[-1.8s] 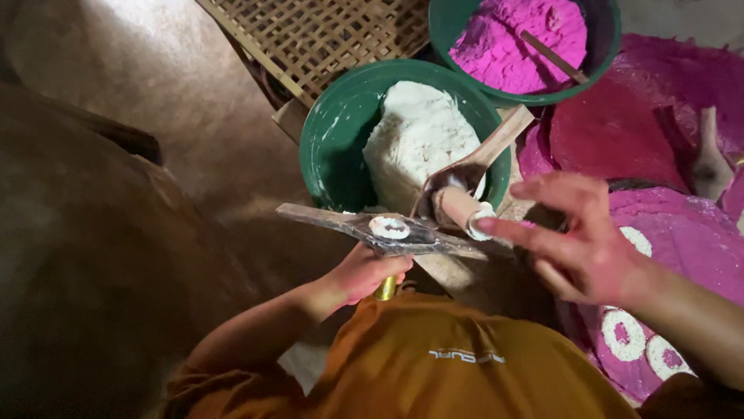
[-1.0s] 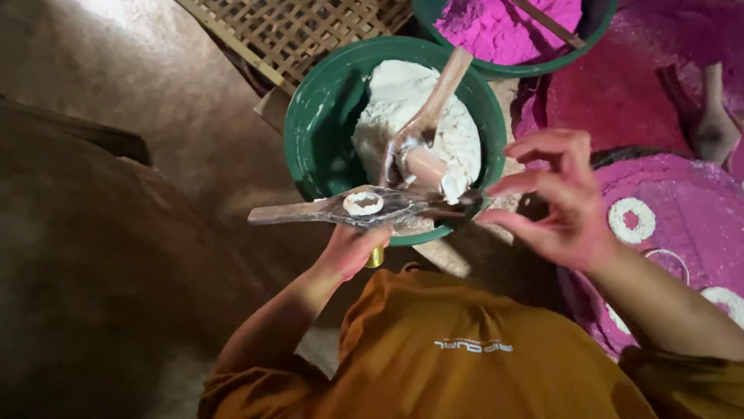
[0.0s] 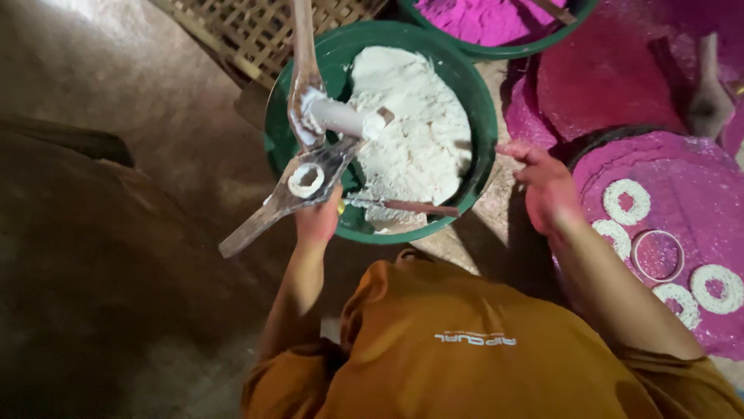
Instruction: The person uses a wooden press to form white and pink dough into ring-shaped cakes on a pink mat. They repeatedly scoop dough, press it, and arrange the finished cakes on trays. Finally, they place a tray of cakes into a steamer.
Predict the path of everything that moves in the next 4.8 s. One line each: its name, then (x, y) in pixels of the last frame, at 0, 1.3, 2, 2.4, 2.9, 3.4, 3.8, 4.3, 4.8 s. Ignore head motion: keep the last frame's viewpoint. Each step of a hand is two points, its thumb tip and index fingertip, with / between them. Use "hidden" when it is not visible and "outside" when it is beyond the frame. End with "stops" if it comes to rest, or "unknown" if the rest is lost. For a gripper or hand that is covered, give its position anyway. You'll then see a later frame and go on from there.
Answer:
wooden press base with brass barrel (white dough): (307, 182) (303, 174) (451, 180) (460, 168) (438, 157) (413, 146) (418, 151) (365, 119) (518, 244)
wooden press plunger (white dough): (312, 107) (283, 101) (496, 123) (506, 113) (470, 86) (415, 70) (407, 61) (390, 29) (644, 255)
wooden spatula for white dough: (407, 206) (442, 191) (501, 186) (491, 173) (478, 158) (469, 147) (477, 146) (438, 187) (382, 152)
left hand: (339, 178)/(321, 155) (331, 154)/(305, 141) (470, 192)/(462, 150) (472, 179)/(460, 128) (449, 164)/(428, 115) (421, 135)/(396, 106) (431, 146)/(396, 97) (392, 136)/(393, 115) (534, 257)/(544, 251)
right hand: (519, 178)/(502, 161) (468, 205)/(449, 197) (553, 209)/(535, 187) (523, 193)/(514, 175) (530, 194)/(505, 163) (503, 180)/(479, 129) (493, 172)/(482, 138) (471, 190)/(462, 147) (729, 301)/outside

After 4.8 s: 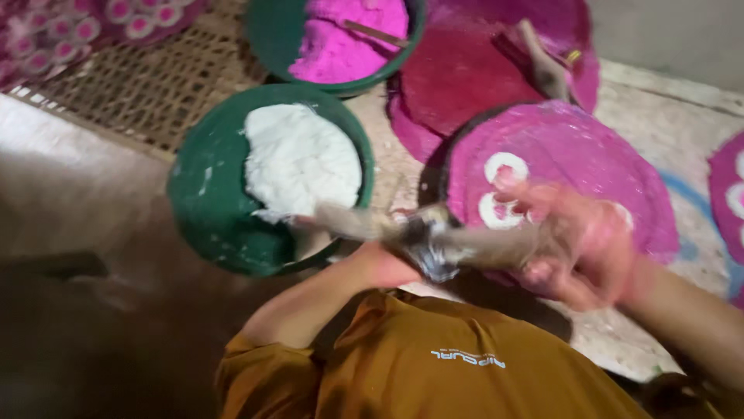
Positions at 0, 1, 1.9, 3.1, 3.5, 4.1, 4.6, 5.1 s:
wooden press base with brass barrel (white dough): (428, 250) (599, 247) (560, 182) (611, 214) (696, 243) (705, 246) (715, 257) (663, 224)
wooden press plunger (white dough): (448, 230) (667, 242) (593, 170) (662, 223) outside outside outside (721, 260)
thin ring mould: (546, 213) (546, 213) (546, 213) (546, 213) (586, 163) (602, 150) (553, 156) (553, 156)
round tray stacked with pink mats: (556, 192) (556, 192) (556, 192) (556, 192) (556, 192) (556, 192) (536, 202) (529, 196)
left hand: (443, 258)/(454, 248) (589, 147)/(649, 123) (520, 89)/(532, 91) (579, 107)/(615, 118) (547, 221)/(562, 156) (556, 214)/(565, 151) (467, 126)/(481, 109) (441, 247)/(425, 222)
right hand: (531, 245)/(529, 194) (701, 295)/(621, 294) (630, 202)/(593, 228) (699, 255)/(667, 273) outside/(691, 304) outside/(678, 289) outside/(671, 291) (737, 298)/(645, 267)

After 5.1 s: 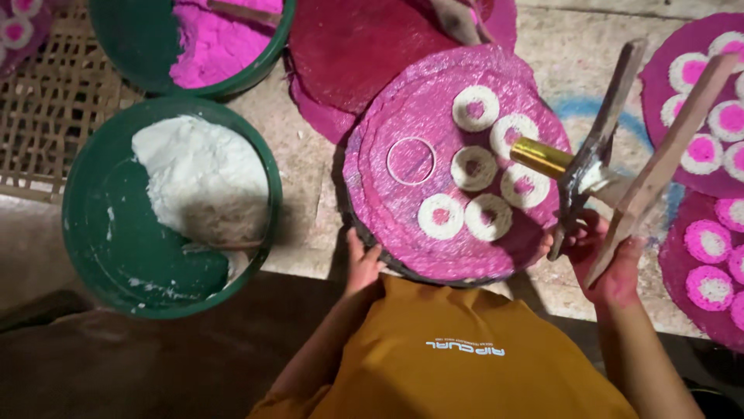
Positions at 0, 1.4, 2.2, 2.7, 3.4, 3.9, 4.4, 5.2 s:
wooden press base with brass barrel (white dough): (578, 172) (494, 192) (430, 168) (429, 156) (547, 127) (579, 171) (585, 176) (435, 199)
wooden press plunger (white dough): (637, 198) (547, 195) (443, 147) (442, 138) (595, 129) (621, 182) (626, 194) (451, 179)
thin ring mould: (410, 161) (410, 161) (410, 161) (410, 161) (423, 158) (422, 163) (413, 195) (423, 199)
left hand: (381, 245)/(360, 221) (413, 117)/(439, 96) (343, 102)/(359, 107) (349, 82)/(364, 88) (432, 169)/(414, 111) (428, 190)/(414, 123) (417, 225)/(403, 159) (350, 124)/(368, 136)
right hand: (655, 239)/(572, 218) (551, 221)/(519, 230) (470, 156)/(489, 200) (465, 154)/(477, 174) (625, 158)/(575, 192) (648, 217)/(577, 223) (649, 235)/(584, 222) (485, 184)/(502, 216)

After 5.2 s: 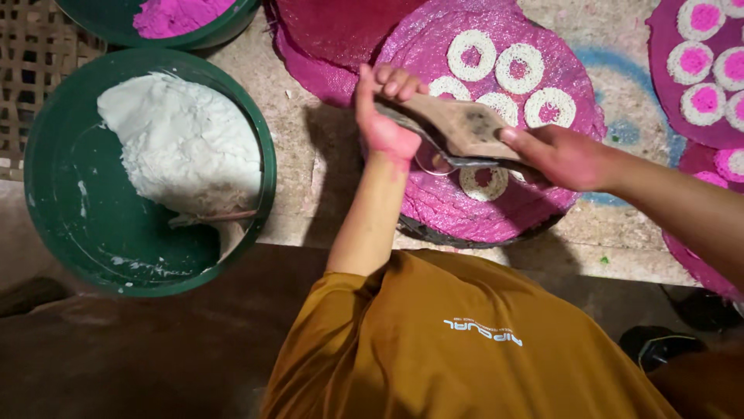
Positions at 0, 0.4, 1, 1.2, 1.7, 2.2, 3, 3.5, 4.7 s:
wooden press base with brass barrel (white dough): (453, 151) (453, 153) (446, 149) (467, 147) (570, 123) (609, 149) (632, 141) (577, 131) outside
wooden press plunger (white dough): (471, 128) (464, 132) (457, 128) (481, 129) (604, 117) (641, 154) (668, 125) (603, 112) outside
thin ring mould: (437, 154) (437, 154) (437, 154) (437, 154) (436, 148) (428, 151) (354, 117) (330, 156) (341, 157)
left hand: (363, 71)/(382, 84) (370, 86)/(379, 102) (363, 76)/(369, 91) (392, 78)/(399, 93) (421, 167)/(435, 146) (435, 179)/(414, 110) (367, 144)/(315, 83) (349, 172)/(301, 133) (353, 195)/(337, 165)
right hand: (507, 133)/(524, 169) (497, 139)/(516, 166) (483, 140)/(490, 152) (515, 137)/(531, 159) (629, 157)/(578, 179) (644, 194)/(581, 199) (641, 191)/(571, 208) (591, 158)/(555, 203) outside

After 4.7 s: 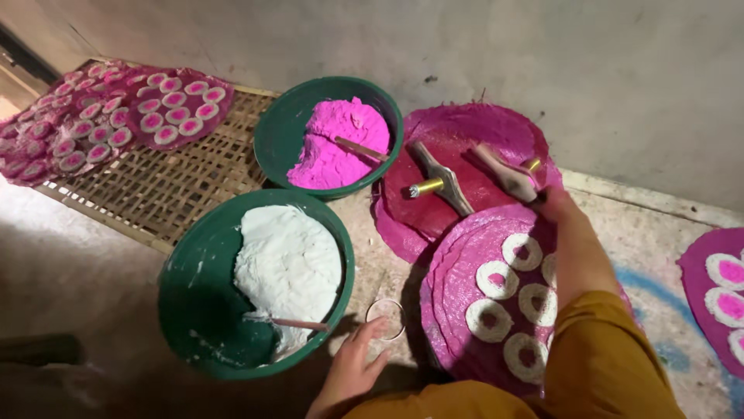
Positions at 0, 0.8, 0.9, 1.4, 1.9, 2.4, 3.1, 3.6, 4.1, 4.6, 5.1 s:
wooden press base with brass barrel (pink dough): (520, 176) (513, 297) (513, 300) (508, 299) (504, 280) (511, 274) (504, 268) (391, 418) (224, 308) (266, 283) (233, 294)
wooden press plunger (pink dough): (511, 183) (531, 284) (530, 290) (522, 291) (522, 275) (530, 267) (530, 259) outside (384, 354) (275, 226) (237, 236)
wooden spatula for pink dough: (359, 149) (359, 149) (359, 149) (359, 149) (359, 149) (359, 149) (359, 149) (359, 149) (359, 149) (362, 149) (337, 138)
left hand: (385, 352)/(380, 319) (472, 220)/(477, 238) (475, 225)/(478, 242) (477, 230)/(476, 247) (481, 213)/(480, 229) (490, 210)/(494, 221) (482, 273)/(481, 235) outside/(420, 390) (250, 351)/(299, 318) (292, 287)/(291, 277) (257, 290)/(253, 279)
right hand: (523, 207)/(533, 201) (565, 306)/(566, 340) (558, 308)/(561, 337) (547, 311)/(552, 334) (543, 294)/(547, 304) (554, 288)/(554, 313) (554, 306)/(556, 309) outside/(438, 402) (431, 344)/(437, 315) (350, 147)/(358, 130) (345, 138)/(342, 137)

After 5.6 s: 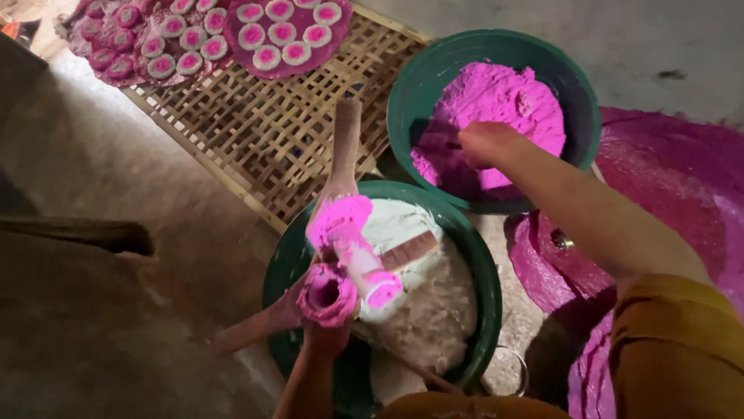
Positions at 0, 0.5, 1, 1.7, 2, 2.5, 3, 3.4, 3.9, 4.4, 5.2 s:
wooden press base with brass barrel (pink dough): (325, 293) (362, 285) (517, 370) (462, 315) (487, 310) (503, 318) (525, 355) (481, 355) (457, 306) (505, 329) (463, 364)
wooden press plunger (pink dough): (339, 223) (371, 220) (588, 340) (499, 264) (519, 252) (526, 248) (600, 321) (551, 315) (500, 257) (532, 254) (548, 294)
wooden spatula for pink dough: (463, 144) (591, 248) outside outside (562, 396) (558, 387) (629, 396) outside (620, 404) (577, 366) (691, 339)
left hand: (353, 299)/(354, 290) (386, 270)/(368, 251) (533, 387)/(542, 356) (505, 331)/(486, 291) (496, 306)/(496, 275) (526, 307)/(516, 268) (558, 365)/(565, 321) (515, 370)/(528, 344) (481, 313)/(473, 272) (520, 326)/(511, 288) (482, 404)/(499, 370)
right hand: (474, 154)/(475, 151) (638, 277)/(590, 254) outside outside outside/(572, 394) outside/(559, 384) outside/(606, 406) outside outside (586, 411)/(584, 372) (710, 381)/(689, 346)

